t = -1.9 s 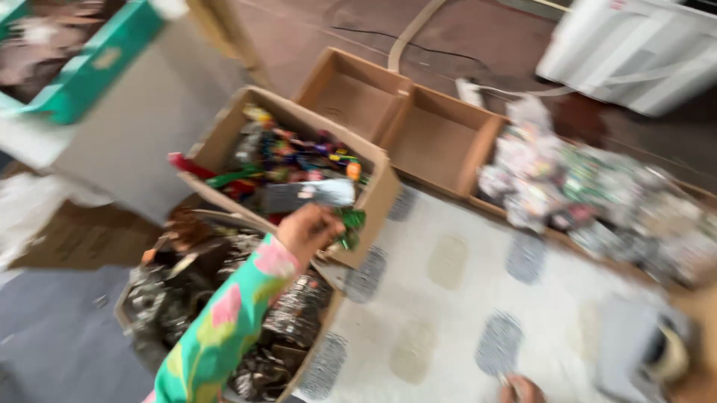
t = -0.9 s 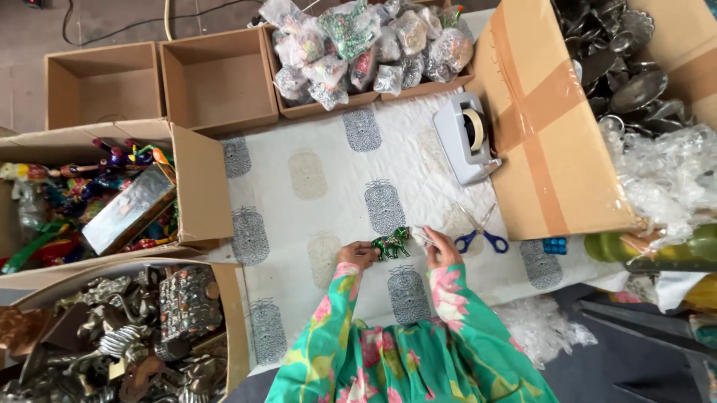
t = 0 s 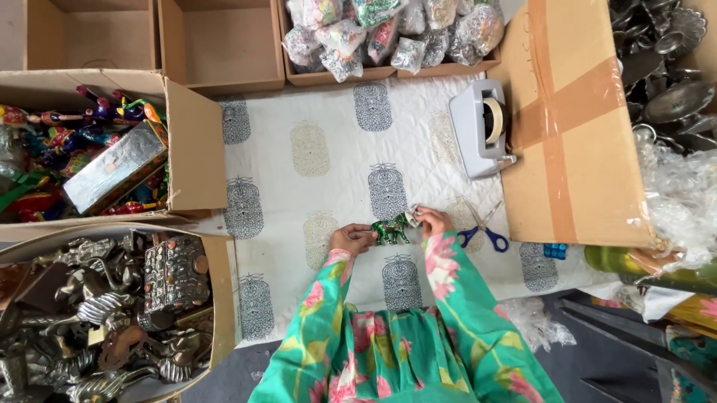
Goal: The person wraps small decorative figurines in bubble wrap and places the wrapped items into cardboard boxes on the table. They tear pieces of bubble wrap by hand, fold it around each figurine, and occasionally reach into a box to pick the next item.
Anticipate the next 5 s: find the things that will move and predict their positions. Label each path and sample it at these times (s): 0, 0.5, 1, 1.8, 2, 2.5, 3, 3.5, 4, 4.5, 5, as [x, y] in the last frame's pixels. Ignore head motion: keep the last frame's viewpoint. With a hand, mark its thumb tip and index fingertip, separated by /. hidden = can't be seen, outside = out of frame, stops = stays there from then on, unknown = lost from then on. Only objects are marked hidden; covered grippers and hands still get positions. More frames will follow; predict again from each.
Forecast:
small crumpled white cloth: [414, 215] [405, 216] [406, 241] [396, 223] [415, 226] [410, 209] [418, 215] [413, 220] [421, 230] [426, 225] [381, 236]
left hand: [376, 236]/[371, 230] [375, 236]/[371, 232] [374, 233]/[369, 229] [374, 237]/[372, 223] [372, 235]/[371, 223] [372, 235]/[371, 223] [373, 234]/[371, 223] [372, 236]/[371, 225] [370, 232]/[369, 222] [364, 236]/[379, 233] [389, 251]/[381, 224]
right hand: [421, 223]/[414, 219] [413, 221]/[405, 213] [411, 245]/[406, 241] [399, 234]/[395, 227] [420, 229]/[413, 223] [413, 214]/[408, 203] [425, 220]/[417, 211] [418, 226]/[414, 215] [422, 236]/[422, 228] [426, 239]/[420, 222] [396, 240]/[390, 234]

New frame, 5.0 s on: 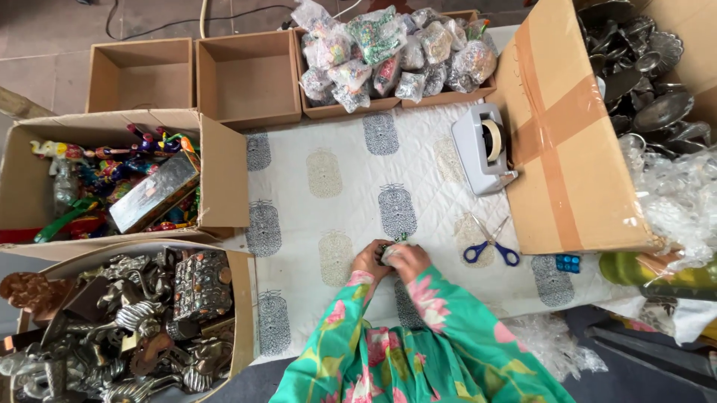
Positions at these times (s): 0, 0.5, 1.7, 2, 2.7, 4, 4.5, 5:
small crumpled white cloth: [390, 254] [388, 250] [386, 251] [398, 244] [389, 251] [399, 239] [418, 250] [401, 250]
left hand: [398, 270]/[390, 244] [386, 264]/[383, 241] stops
right hand: [404, 257]/[398, 251] [402, 256]/[388, 249] [393, 262]/[381, 254] [406, 248]/[396, 238] [395, 268]/[383, 257] [408, 254]/[400, 242] [423, 258]/[417, 244] [403, 267]/[397, 252]

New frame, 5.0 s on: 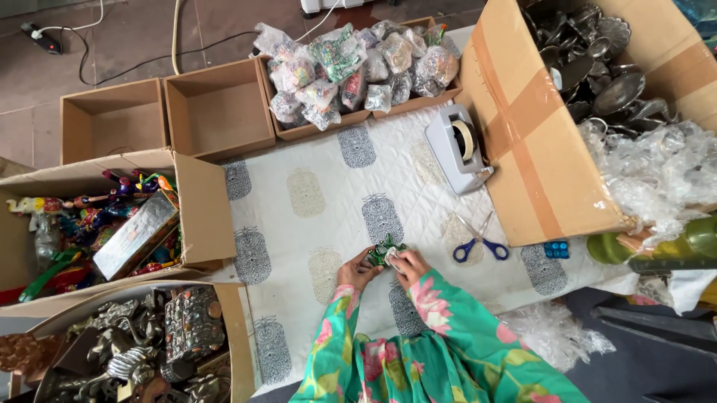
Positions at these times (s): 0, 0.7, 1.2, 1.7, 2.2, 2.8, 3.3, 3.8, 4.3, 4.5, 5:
green painted animal figurine: [383, 252] [387, 250] [397, 261] stops
small crumpled white cloth: [393, 256] [424, 248] [414, 247] [411, 240] [428, 258] [427, 268] stops
blue-handled scissors: [478, 238] [478, 238] [478, 238] [478, 238] [478, 238] [467, 255] [433, 246] [418, 241] [405, 243] [417, 241] [403, 247]
left hand: [383, 269]/[375, 246] [373, 260]/[373, 255] [390, 269]/[381, 260] [386, 268]/[383, 262] [383, 267]/[381, 262] [382, 266]/[380, 259] [383, 266]/[381, 260] stops
right hand: [399, 273]/[391, 259] [421, 252]/[421, 244] [422, 251]/[416, 242] [417, 246]/[410, 239] [432, 258]/[430, 251] [456, 258]/[473, 245] [430, 246]/[436, 245] [424, 243]/[427, 241] [415, 249]/[418, 247] [424, 243]/[424, 238] [406, 247]/[413, 253]

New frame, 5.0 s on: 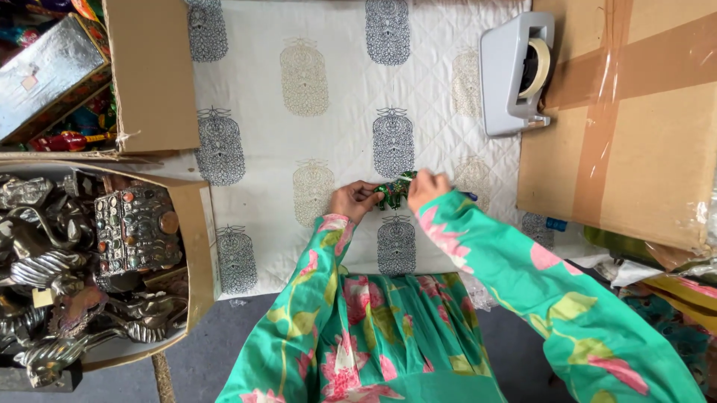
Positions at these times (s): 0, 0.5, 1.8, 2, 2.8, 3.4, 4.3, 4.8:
small crumpled white cloth: [437, 213] [437, 213] [437, 213] [437, 213] [437, 213] [437, 213] [443, 176] [425, 190]
blue-handled scissors: [414, 180] [424, 176] [460, 208] [450, 201] [441, 186] [489, 188] stops
left hand: [381, 195]/[378, 189] [383, 195]/[381, 189] [394, 209]/[378, 183] [394, 208]/[380, 186] [393, 208]/[383, 182] [391, 208]/[381, 183] [379, 195]/[379, 189] [373, 191]/[372, 185]
right hand: [417, 181]/[422, 189] [434, 185]/[430, 183] [452, 210]/[463, 206] [446, 206]/[455, 203] [447, 190]/[448, 187] [476, 194]/[485, 185] [450, 179]/[444, 165] [433, 197]/[425, 182]

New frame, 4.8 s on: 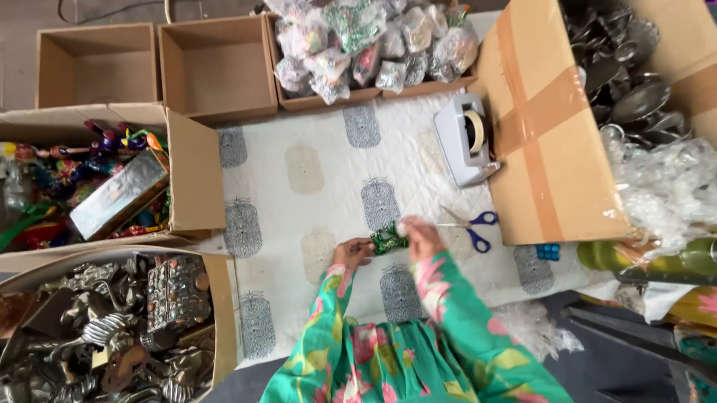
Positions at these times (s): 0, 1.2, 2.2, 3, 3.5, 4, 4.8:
small crumpled white cloth: [402, 228] [419, 228] [406, 222] [382, 222] [427, 245] [436, 249] [436, 249]
right hand: [416, 236]/[403, 224] [408, 228]/[416, 222] [419, 223]/[410, 217] [392, 231]/[383, 224] [422, 252]/[426, 239] [601, 236]/[608, 233] [611, 194]/[607, 184]

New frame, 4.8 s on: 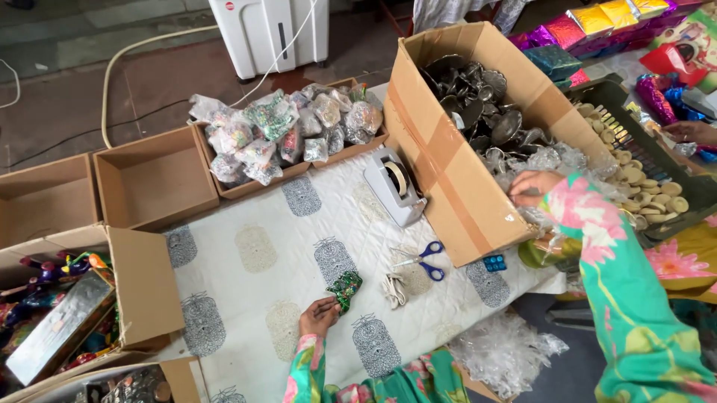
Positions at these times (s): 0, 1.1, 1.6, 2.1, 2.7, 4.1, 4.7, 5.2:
small crumpled white cloth: [393, 290] [393, 290] [393, 290] [348, 290] [356, 277] [352, 280] [350, 285] [344, 280]
right hand: [512, 198]/[507, 190] [531, 166]/[525, 157] [400, 288]/[392, 274] [355, 306]/[338, 301] [369, 278]/[351, 275] [352, 309]/[350, 278] [361, 302]/[351, 300] [348, 309]/[340, 282]

